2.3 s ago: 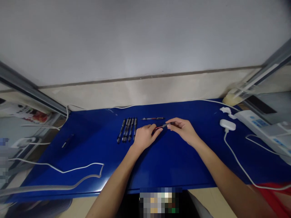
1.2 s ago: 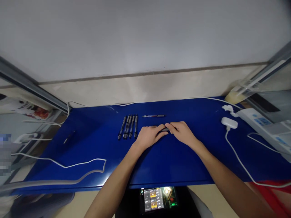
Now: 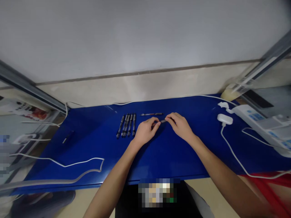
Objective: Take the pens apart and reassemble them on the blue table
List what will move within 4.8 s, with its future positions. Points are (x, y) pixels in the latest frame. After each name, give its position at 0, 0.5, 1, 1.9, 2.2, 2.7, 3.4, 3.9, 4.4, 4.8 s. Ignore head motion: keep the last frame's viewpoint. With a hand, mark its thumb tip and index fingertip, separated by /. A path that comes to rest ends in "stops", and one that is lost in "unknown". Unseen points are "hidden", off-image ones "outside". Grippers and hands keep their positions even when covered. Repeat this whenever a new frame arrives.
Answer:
black and clear gel pen with red ink: (161, 122) (158, 122) (162, 123) (184, 117) (185, 116) (187, 115) stops
left hand: (160, 123)/(159, 122) (161, 123)/(159, 119) (162, 124)/(162, 120) (145, 209)/(148, 193) (147, 204)/(151, 191) (154, 208)/(150, 198) (148, 206)/(149, 198) (147, 205)/(150, 191) (149, 207)/(149, 196) (147, 205)/(151, 193)
right hand: (167, 118)/(166, 120) (161, 126)/(160, 125) (160, 127)/(162, 130) (197, 101)/(194, 116) (200, 100)/(195, 116) (203, 101)/(198, 115) (202, 102)/(197, 115) (205, 100)/(199, 115) stops

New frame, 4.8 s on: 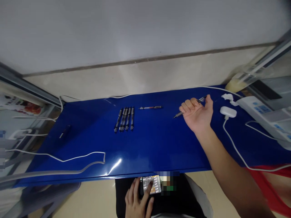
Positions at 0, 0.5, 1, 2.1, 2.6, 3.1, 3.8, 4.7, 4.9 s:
left hand: (146, 194)/(150, 184) (142, 194)/(143, 186) (141, 196)/(143, 188) (171, 215)/(173, 202) (172, 209)/(171, 193) (137, 193)/(140, 179) (139, 197)/(143, 185) (168, 212)/(173, 191) (167, 215)/(167, 192)

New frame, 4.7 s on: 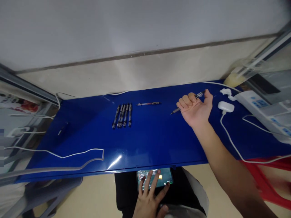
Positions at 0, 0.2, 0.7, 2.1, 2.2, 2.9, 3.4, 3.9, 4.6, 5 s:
left hand: (166, 203)/(170, 184) (165, 205)/(165, 185) (150, 209)/(153, 186) (139, 188)/(141, 175) (139, 185)/(139, 172) (137, 187)/(137, 174) (138, 185)/(138, 172) (137, 185)/(136, 174) (144, 198)/(149, 187) (145, 199)/(149, 186)

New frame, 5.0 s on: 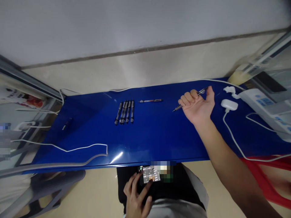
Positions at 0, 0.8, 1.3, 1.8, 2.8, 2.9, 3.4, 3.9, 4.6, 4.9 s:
black and clear gel pen with red ink: (189, 101) (189, 101) (189, 101) (189, 101) hidden hidden hidden hidden (184, 102) (174, 102)
left hand: (147, 193)/(150, 181) (139, 181)/(138, 167) (138, 181)/(136, 168) (139, 182)/(136, 168) (162, 183)/(164, 171) (158, 177)/(158, 166) (148, 173)/(150, 164) (153, 179)/(156, 167) (167, 120)/(167, 112) (170, 109)/(169, 113)
right hand: (212, 84)/(200, 100) (214, 83)/(200, 100) (213, 82)/(200, 100) (212, 83)/(200, 100) (214, 82)/(203, 99) (214, 82)/(202, 99) (215, 82)/(202, 99) (216, 81)/(202, 99) (193, 84)/(185, 95) (182, 90)/(178, 95)

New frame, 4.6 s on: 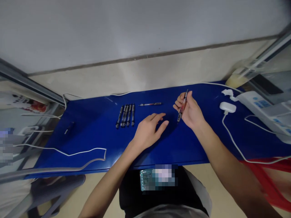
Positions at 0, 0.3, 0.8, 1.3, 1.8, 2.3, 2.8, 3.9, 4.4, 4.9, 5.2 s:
black and clear gel pen with red ink: (183, 106) (172, 102) (149, 103) (147, 105) (147, 106) (137, 112) hidden (129, 109) stops
black and clear gel pen with red ink: (151, 104) (151, 104) (151, 104) (151, 104) (151, 104) (151, 104) (154, 102) (159, 112) stops
left hand: (167, 123)/(167, 115) (170, 112)/(169, 116) (150, 101)/(150, 100) (148, 100)/(149, 103) (150, 102)/(150, 104) (141, 101)/(139, 104) (137, 105)/(134, 103) (158, 112)/(156, 116) (157, 112)/(156, 114) (159, 114)/(159, 112) (159, 113)/(158, 113)
right hand: (190, 88)/(183, 99) (181, 94)/(177, 98) (155, 121)/(154, 118) (154, 130)/(150, 120) (153, 130)/(151, 127) (156, 120)/(151, 111) (159, 108)/(157, 103) (163, 114)/(159, 112) (164, 111)/(164, 111) (162, 113)/(160, 108) (164, 109)/(161, 110)

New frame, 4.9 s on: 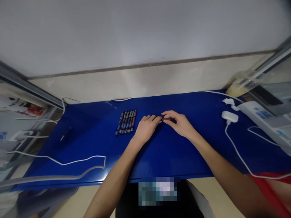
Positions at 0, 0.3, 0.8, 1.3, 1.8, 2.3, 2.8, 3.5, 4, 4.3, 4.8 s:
black and clear gel pen with red ink: (161, 119) (161, 119) (161, 120) (160, 120) (152, 118) (154, 123) (150, 120) (147, 119) stops
red ink refill: hidden hidden hidden hidden (158, 115) (163, 120) (161, 117) stops
left hand: (161, 122)/(161, 119) (160, 121)/(160, 120) (162, 122)/(161, 121) (161, 122)/(157, 124) (157, 117)/(153, 121) (162, 121)/(155, 124) (155, 116)/(151, 124) (152, 114)/(148, 124) stops
right hand: (164, 121)/(162, 115) (166, 117)/(163, 117) (164, 121)/(162, 115) (167, 119)/(163, 116) (171, 116)/(171, 115) (168, 115)/(171, 124) (168, 116)/(168, 116) (167, 117)/(168, 116) (169, 115)/(169, 119) (168, 116)/(168, 116) (170, 114)/(169, 121)

